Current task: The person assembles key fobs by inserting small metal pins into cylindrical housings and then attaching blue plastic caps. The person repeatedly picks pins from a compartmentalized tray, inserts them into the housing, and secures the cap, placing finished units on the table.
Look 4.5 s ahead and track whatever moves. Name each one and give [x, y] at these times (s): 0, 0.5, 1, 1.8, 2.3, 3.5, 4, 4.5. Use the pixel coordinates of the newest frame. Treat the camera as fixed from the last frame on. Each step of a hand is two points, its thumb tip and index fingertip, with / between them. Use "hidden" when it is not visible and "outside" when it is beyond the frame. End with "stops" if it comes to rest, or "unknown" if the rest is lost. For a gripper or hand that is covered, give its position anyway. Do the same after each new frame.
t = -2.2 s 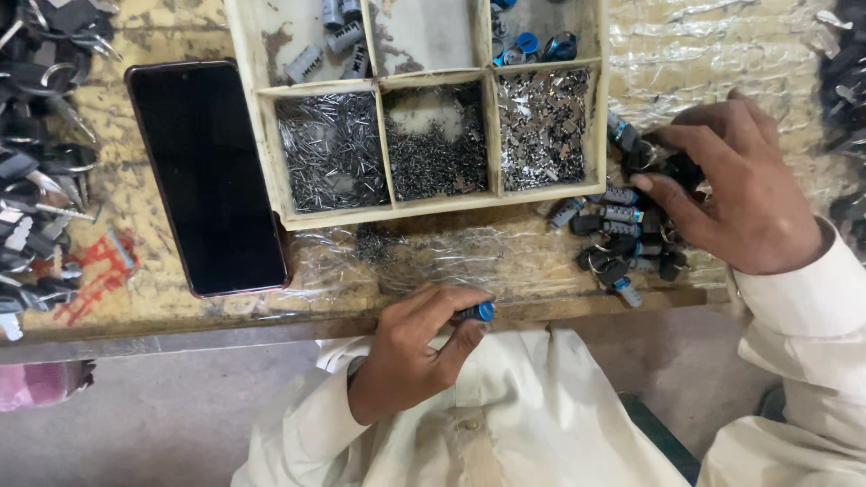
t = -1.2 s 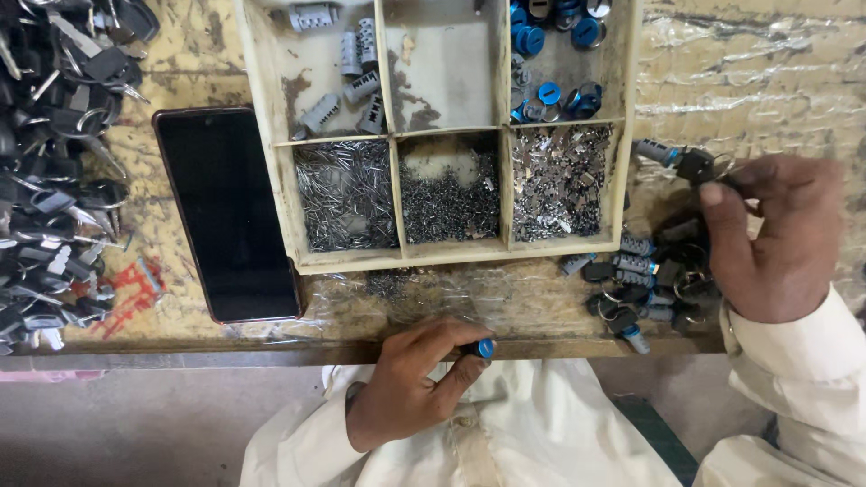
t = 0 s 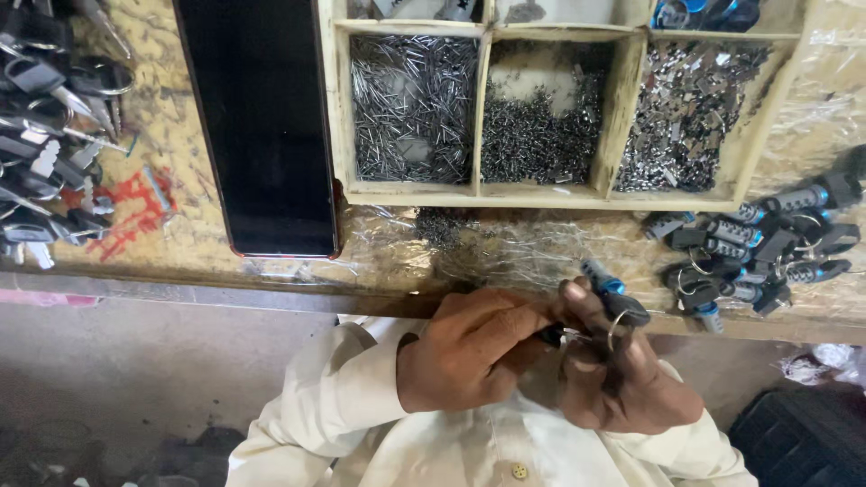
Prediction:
grey lock cylinder with blue cap: [549, 334] [682, 134] hidden hidden hidden hidden hidden hidden
black keys on a ring with lock cylinder: [620, 308] [720, 203] hidden hidden hidden hidden hidden hidden
small stack of metal wafers: hidden hidden hidden [699, 140] hidden [511, 363] [501, 343] [493, 335]
left hand: [525, 358]/[544, 320] [541, 397]/[503, 249] [543, 380]/[544, 300] [551, 379]/[543, 318] [544, 409]/[548, 361] [521, 379]/[489, 368] [499, 354]/[502, 334] [481, 347]/[489, 333]
right hand: [588, 354]/[621, 330] [702, 227]/[667, 196] [706, 187]/[683, 154] [713, 186]/[732, 146] [589, 349]/[596, 351] [582, 269]/[581, 242] [603, 271]/[612, 262] [603, 277]/[606, 263]

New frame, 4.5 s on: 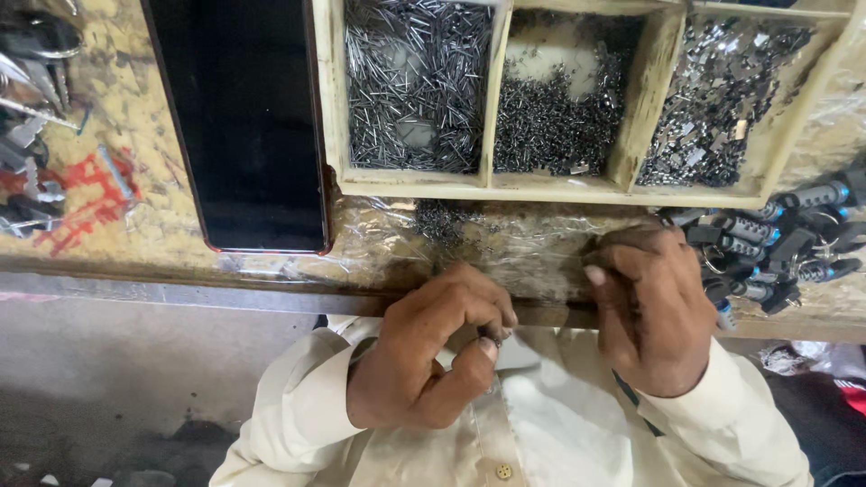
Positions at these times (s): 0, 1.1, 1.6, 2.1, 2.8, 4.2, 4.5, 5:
small stack of metal wafers: [492, 334] [546, 351] [556, 355] [536, 350] [535, 316] [528, 302] [506, 308] [536, 325]
thin metal pins: hidden hidden hidden hidden [479, 130] [482, 115] [505, 197] [542, 326]
left hand: [480, 346]/[489, 331] [531, 358]/[527, 342] [540, 366]/[538, 356] [522, 364]/[520, 346] [527, 328]/[521, 305] [518, 313]/[515, 296] [507, 315]/[509, 303] [521, 327]/[522, 322]
right hand: [605, 272]/[610, 257] [583, 354]/[588, 345] [581, 352]/[582, 342] [547, 342]/[540, 320] [518, 142]/[491, 112] [519, 144]/[510, 115] [499, 231]/[517, 224] [559, 332]/[577, 329]

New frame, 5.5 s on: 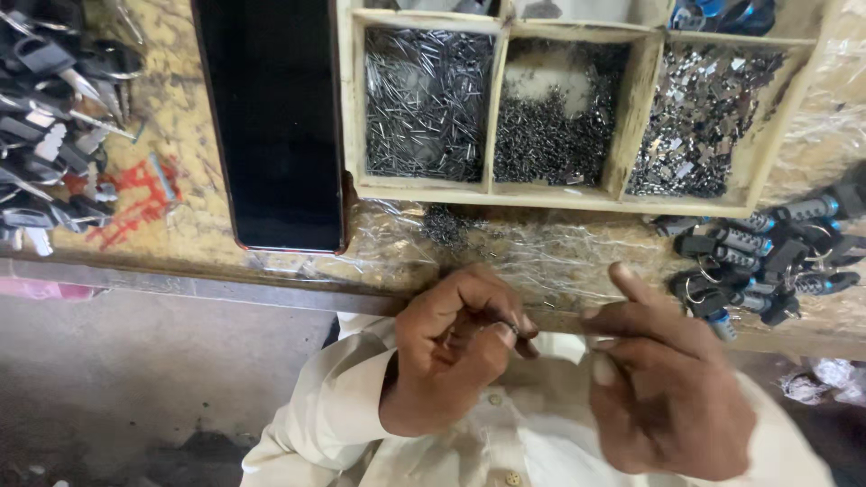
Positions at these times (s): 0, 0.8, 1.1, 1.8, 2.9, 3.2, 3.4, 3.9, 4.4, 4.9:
grey slotted cylinder housing: outside outside outside outside outside outside outside [470, 294] [552, 339] [570, 349]
small stack of metal wafers: [513, 326] [503, 324] [531, 328] [553, 339] [549, 340] [536, 323] [551, 325] [523, 339] [542, 357] [519, 354]
thin metal pins: hidden hidden [541, 332] [558, 340] hidden hidden hidden hidden hidden hidden
left hand: [506, 329]/[512, 320] [503, 328]/[506, 319] [520, 334]/[522, 329] [541, 341]/[541, 338] [535, 340]/[540, 328] [525, 327]/[532, 313] [539, 336]/[544, 317] [520, 349]/[523, 335] [528, 360]/[532, 347] [514, 363]/[518, 354]
right hand: [594, 317]/[611, 320] [598, 293]/[599, 240] [557, 345]/[567, 336] [570, 342]/[573, 335] [561, 328]/[587, 304] [554, 55]/[546, 16] [532, 9]/outside [508, 283]/[496, 229] [581, 339]/[576, 309] [582, 352]/[585, 298]

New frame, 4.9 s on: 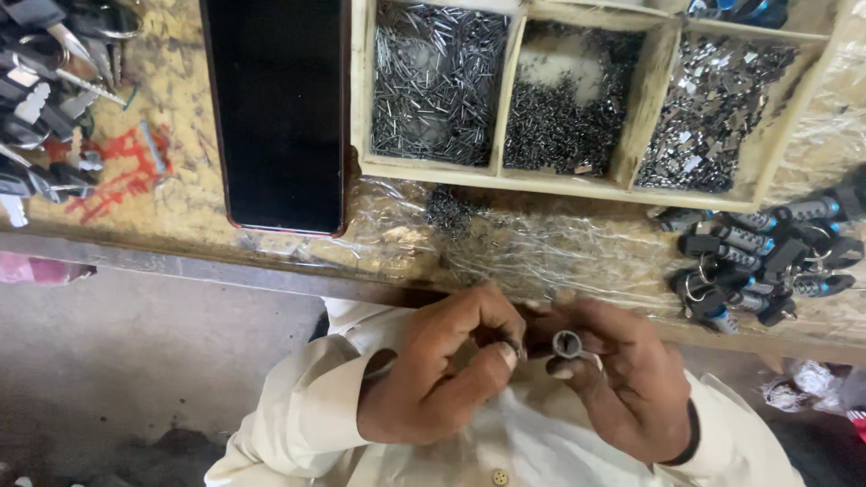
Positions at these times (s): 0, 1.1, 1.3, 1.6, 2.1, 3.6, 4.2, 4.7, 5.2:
grey slotted cylinder housing: [567, 345] [543, 358] hidden hidden hidden [525, 297] [515, 298] [510, 317] [521, 338]
blue plastic cap: hidden hidden hidden hidden hidden [551, 316] [574, 308] [531, 322] [585, 403]
left hand: [510, 358]/[514, 349] [522, 366]/[510, 352] [555, 397]/[559, 346] [544, 372]/[541, 359] [558, 345]/[557, 329] [512, 316]/[518, 306] [515, 316]/[515, 307] [505, 320]/[512, 278] [573, 421]/[584, 392]
right hand: [576, 351]/[582, 296] [577, 366]/[577, 343] [561, 350]/[585, 323] [674, 247]/[685, 178] outside [553, 333]/[570, 301] [583, 323]/[592, 286] [528, 342]/[554, 317] [573, 409]/[605, 396]

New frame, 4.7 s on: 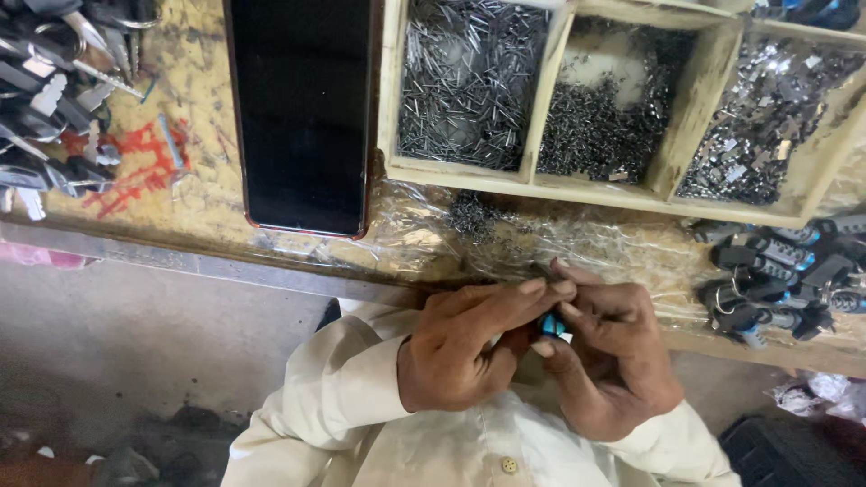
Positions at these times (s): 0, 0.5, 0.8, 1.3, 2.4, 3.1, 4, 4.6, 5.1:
grey slotted cylinder housing: [533, 325] [537, 344] [539, 355] [538, 328] hidden hidden hidden hidden hidden
blue plastic cap: [551, 326] [604, 412] [555, 359] [555, 325] hidden hidden hidden hidden hidden
black keys on a ring with lock cylinder: [717, 231] [717, 231] [689, 280] [644, 360] hidden hidden hidden hidden hidden
small stack of metal wafers: hidden hidden hidden hidden hidden [738, 164] [629, 296] [555, 386] [542, 358]
left hand: [523, 323]/[536, 284] [591, 429]/[602, 399] [554, 377]/[560, 352] [530, 336]/[562, 300] [550, 358]/[509, 233] [567, 367]/[556, 278] [532, 420]/[541, 408] [548, 391]/[533, 376] [536, 368]/[539, 345]
right hand: [545, 345]/[574, 321] [592, 418]/[627, 408] [774, 214]/[818, 170] [631, 369]/[665, 335] [696, 67]/[701, 16] [763, 190]/[769, 169] [581, 397]/[587, 392] [620, 281]/[622, 264] [578, 373]/[588, 363]

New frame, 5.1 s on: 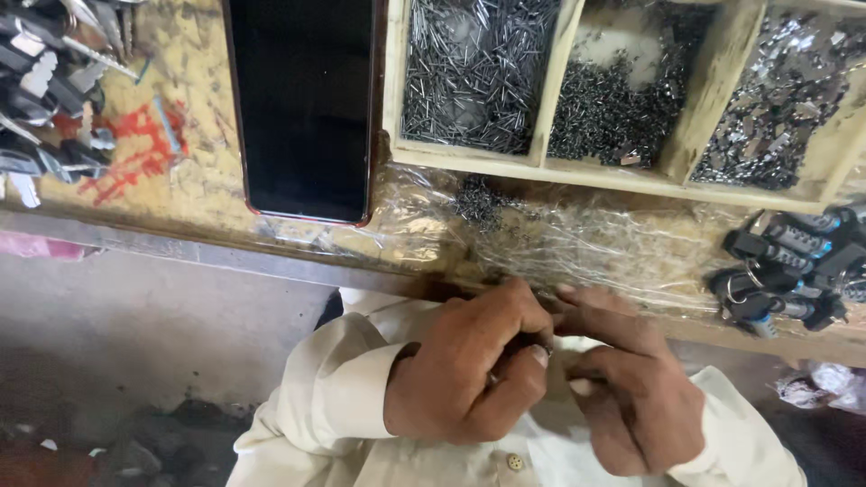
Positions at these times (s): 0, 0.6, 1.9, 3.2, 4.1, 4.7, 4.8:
small stack of metal wafers: [547, 348] [572, 344] [573, 296] [571, 321] [574, 337] [574, 331] [575, 330]
thin metal pins: hidden hidden [526, 108] [574, 319] [575, 339] [579, 332] [581, 330]
left hand: [541, 358]/[544, 335] [555, 349]/[554, 342] [563, 311]/[559, 290] [555, 327]/[557, 318] [566, 344]/[562, 336] [556, 341]/[561, 327] [559, 337]/[560, 322]
right hand: [583, 363]/[593, 353] [593, 346]/[596, 332] [559, 131]/[540, 102] [574, 336]/[595, 317] [588, 335]/[600, 327] [591, 338]/[605, 330] [595, 335]/[610, 324]

